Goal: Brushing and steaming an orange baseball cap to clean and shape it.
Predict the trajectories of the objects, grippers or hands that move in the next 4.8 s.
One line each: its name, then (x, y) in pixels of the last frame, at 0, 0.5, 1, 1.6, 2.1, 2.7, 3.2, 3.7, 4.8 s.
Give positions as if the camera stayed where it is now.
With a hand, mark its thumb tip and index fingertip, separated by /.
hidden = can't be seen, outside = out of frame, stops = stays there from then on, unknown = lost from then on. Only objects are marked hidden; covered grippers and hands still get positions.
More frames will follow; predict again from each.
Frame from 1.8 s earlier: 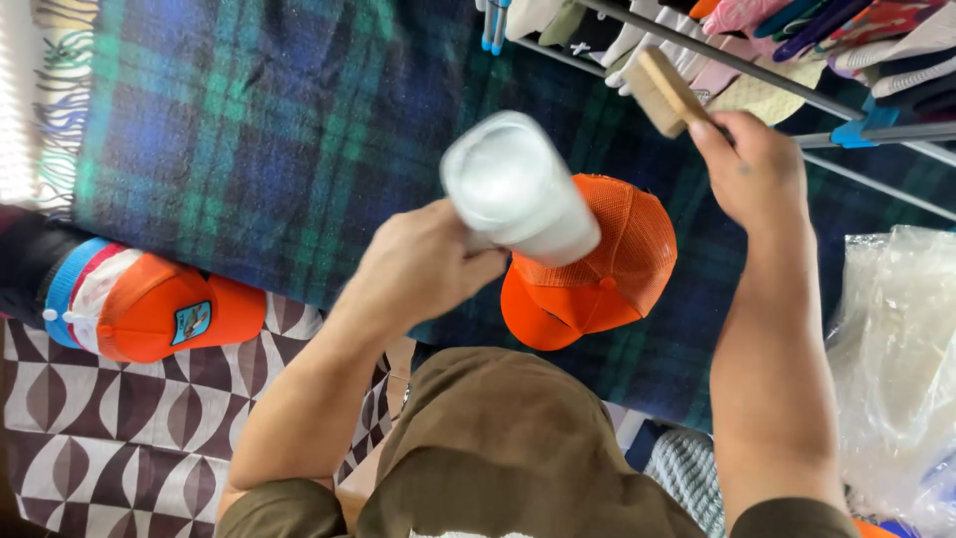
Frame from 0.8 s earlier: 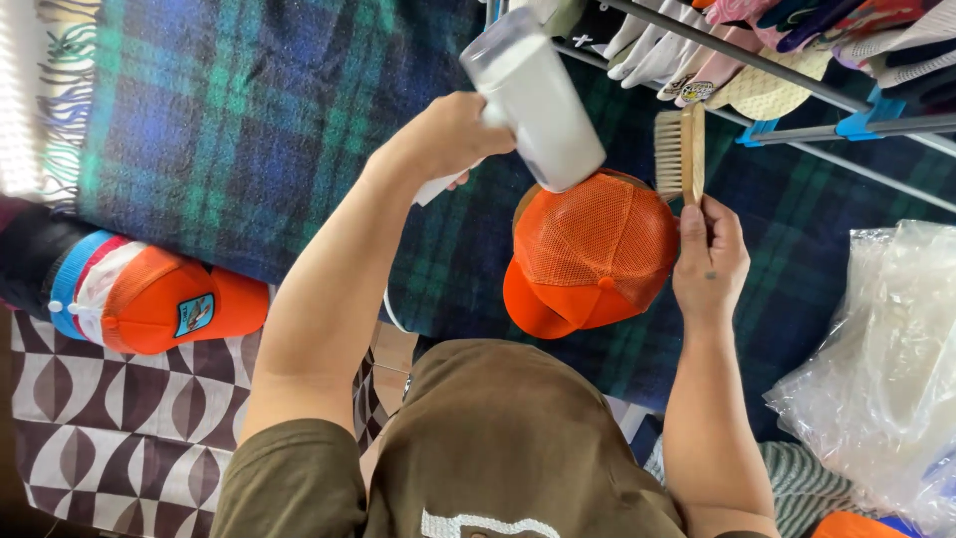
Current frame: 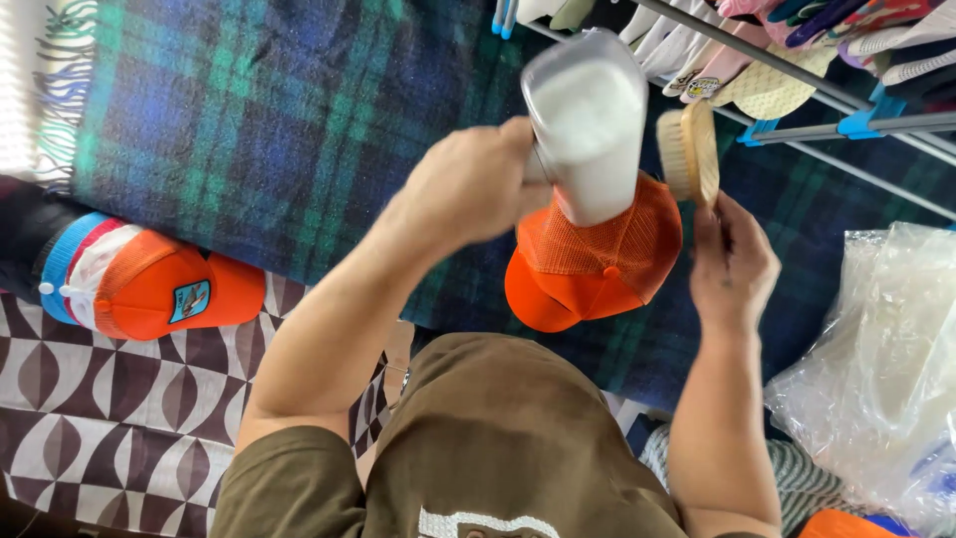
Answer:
white handheld garment steamer: (586, 127) (432, 120) (446, 183) (484, 191) (477, 190) (711, 136) (501, 102) (522, 242) (454, 207)
wooden bristle brush: (693, 158) (569, 172) (691, 134) (671, 134) (677, 143) (708, 191) (595, 200) (626, 141) (652, 152)
left hand: (553, 198)/(528, 150) (438, 157)/(423, 147) (465, 230)/(463, 227) (507, 232)/(498, 221) (503, 226)/(477, 225) (624, 173)/(615, 151) (485, 148)/(482, 142) (520, 291)/(483, 262) (460, 246)/(445, 246)
right hand: (705, 206)/(718, 195) (598, 163)/(627, 189) (683, 185)/(693, 183) (663, 175)/(667, 181) (671, 196)/(680, 197) (685, 183)/(701, 204) (631, 213)/(657, 213) (649, 183)/(653, 190) (668, 193)/(669, 206)

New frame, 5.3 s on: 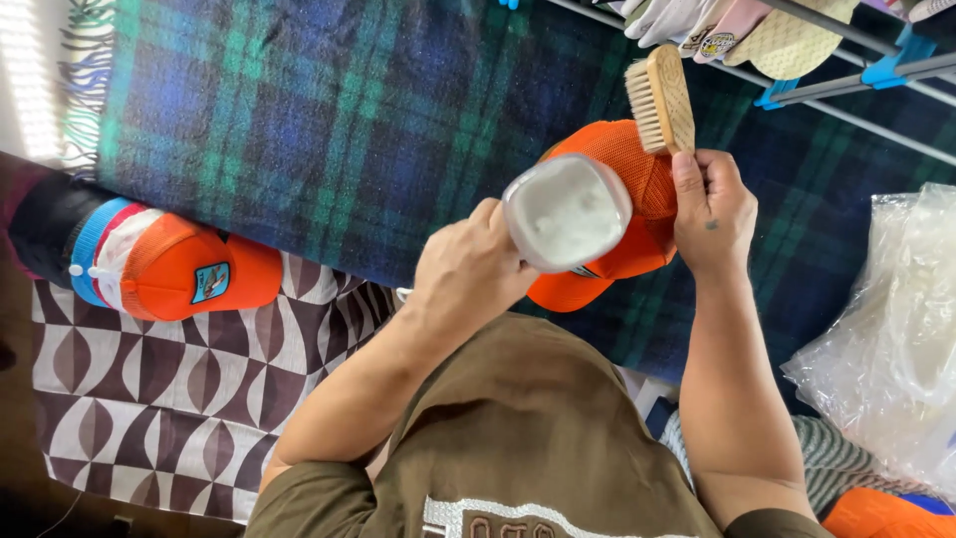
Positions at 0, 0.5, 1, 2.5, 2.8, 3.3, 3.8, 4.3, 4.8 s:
white handheld garment steamer: (566, 215) (465, 200) (390, 194) (587, 209) (564, 180) (476, 166) (393, 161) (550, 208) (501, 222)
wooden bristle brush: (665, 106) (638, 124) (520, 134) (667, 106) (668, 104) (668, 106) (533, 148) (668, 107) (676, 113)
left hand: (536, 254)/(515, 229) (469, 238)/(466, 238) (413, 229)/(409, 235) (520, 244)/(508, 209) (527, 230)/(509, 195) (473, 204)/(466, 204) (415, 196)/(411, 219) (502, 238)/(505, 194) (474, 243)/(461, 211)
right hand: (684, 151)/(682, 160) (670, 170)/(680, 165) (507, 136)/(552, 123) (688, 148)/(695, 143) (688, 147)/(693, 146) (690, 154)/(693, 146) (544, 140)/(587, 135) (699, 150)/(691, 150) (702, 158)/(696, 158)

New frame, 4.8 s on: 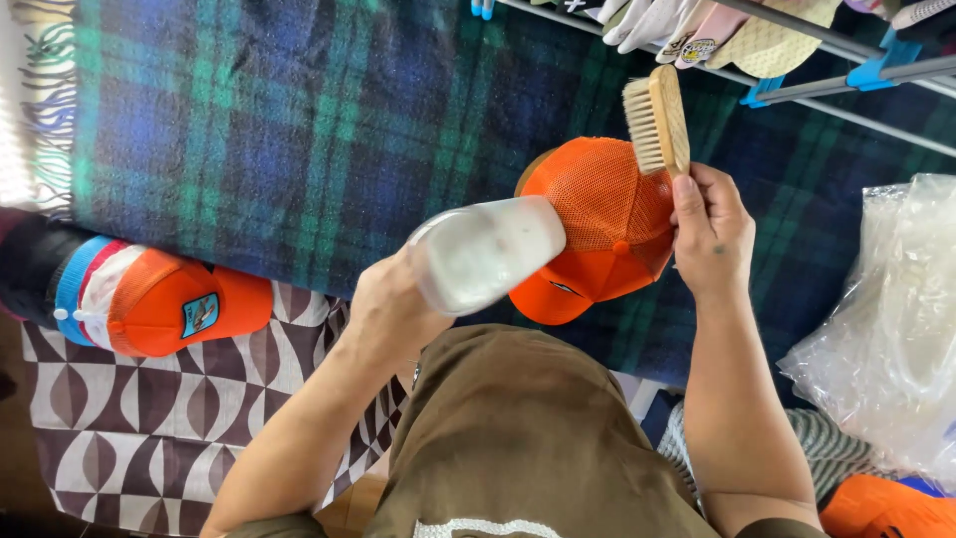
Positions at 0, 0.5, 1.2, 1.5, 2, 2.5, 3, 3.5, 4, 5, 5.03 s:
white handheld garment steamer: (487, 251) (461, 179) (423, 211) (595, 195) (581, 67) (589, 139) (766, 182) (691, 175) (765, 205) (424, 138) (420, 141)
wooden bristle brush: (662, 129) (667, 126) (557, 42) (686, 142) (700, 154) (728, 162) (692, 254) (739, 164) (756, 129) (674, 119) (705, 105)
left hand: (460, 273)/(445, 244) (460, 217)/(449, 213) (414, 266)/(382, 279) (552, 237)/(507, 215) (533, 114)/(521, 123) (547, 210)/(516, 165) (664, 201)/(677, 165) (596, 204)/(601, 161) (664, 178)/(664, 161) (425, 191)/(402, 213) (423, 195)/(401, 211)
right hand: (690, 175)/(684, 172) (694, 173)/(688, 172) (585, 56)/(605, 76) (712, 193)/(694, 189) (714, 193)/(689, 197) (733, 213)/(707, 207) (737, 216)/(708, 212) (732, 216)/(705, 217) (719, 218)/(705, 215) (707, 161)/(718, 149) (709, 156)/(721, 139)

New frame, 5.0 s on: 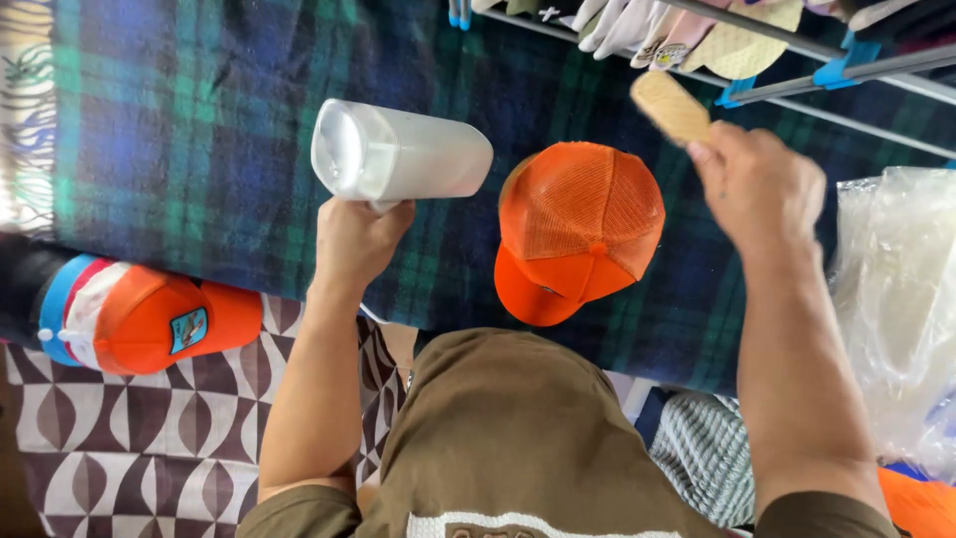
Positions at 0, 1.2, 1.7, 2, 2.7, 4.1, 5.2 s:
white handheld garment steamer: (400, 154) (443, 213) (470, 305) (521, 297) (493, 329) (438, 293) (617, 350)
wooden bristle brush: (675, 112) (668, 134) (646, 166) (639, 174) (646, 182) (612, 314) (666, 229)
left hand: (405, 207)/(385, 223) (443, 256)/(435, 248) (470, 316)/(449, 287) (496, 338)/(481, 307) (513, 335)/(502, 311) (409, 300)/(409, 297) (549, 358)/(561, 339)
right hand: (682, 161)/(693, 144) (685, 176)/(674, 179) (618, 202)/(661, 184) (613, 192)/(655, 188) (611, 194)/(658, 191) (611, 349)/(629, 337) (643, 260)/(654, 256)

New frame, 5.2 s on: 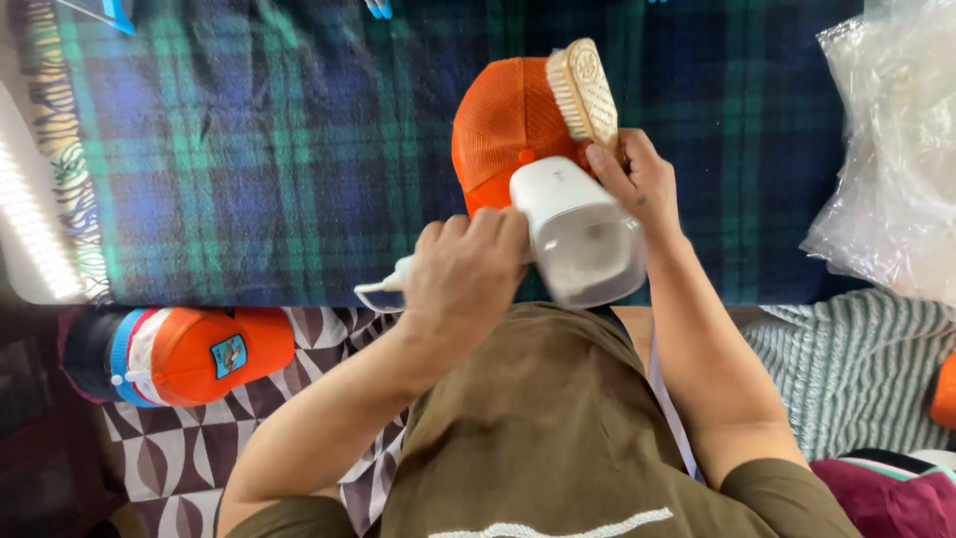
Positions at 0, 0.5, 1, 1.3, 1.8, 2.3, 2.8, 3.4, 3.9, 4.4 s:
white handheld garment steamer: (572, 232) (606, 225) (414, 131) (402, 114) (567, 234) (389, 220) (395, 142) (416, 102) (409, 97) (404, 93)
wooden bristle brush: (589, 99) (592, 102) (541, 31) (512, 21) (545, 48) (648, 163) (607, 203) (584, 212) stops
left hand: (512, 263)/(508, 233) (532, 229)/(541, 220) (445, 180)/(427, 146) (440, 158)/(417, 125) (514, 256)/(508, 243) (428, 248)/(444, 274) (428, 180)/(424, 170) (446, 157)/(442, 140) (439, 149)/(442, 137) (435, 140)/(440, 124)
right hand: (590, 148)/(605, 144) (595, 139)/(604, 139) (560, 77)/(570, 67) (529, 60)/(564, 63) (537, 57)/(537, 23) (629, 189)/(635, 190) (621, 159)/(637, 129) (584, 93)/(583, 60) (584, 68)/(574, 54) (532, 48)/(528, 28)

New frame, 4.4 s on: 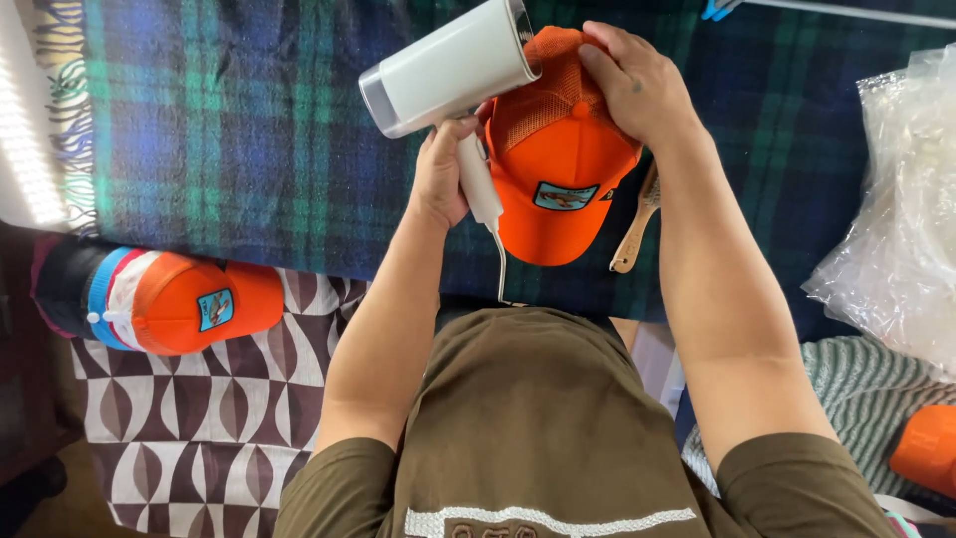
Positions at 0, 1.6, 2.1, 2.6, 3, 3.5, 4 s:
white handheld garment steamer: (448, 70) (604, 253) (644, 257) (586, 275) (487, 241) (469, 233) (606, 272)
orange mesh baseball cap: (562, 145) (553, 115) (560, 142) (563, 139) (565, 133) (565, 133) (565, 142)
left hand: (473, 125)/(478, 109) (551, 288)/(550, 276) (478, 200)/(496, 191) (486, 198)/(502, 198) (476, 202)/(506, 204) (478, 200)/(504, 206) (490, 200)/(507, 193)
right hand: (590, 47)/(586, 25) (529, 347)/(539, 265) (646, 288)/(669, 270) (592, 322)/(613, 278) (516, 289)/(542, 266) (495, 270)/(526, 247) (641, 295)/(635, 259)

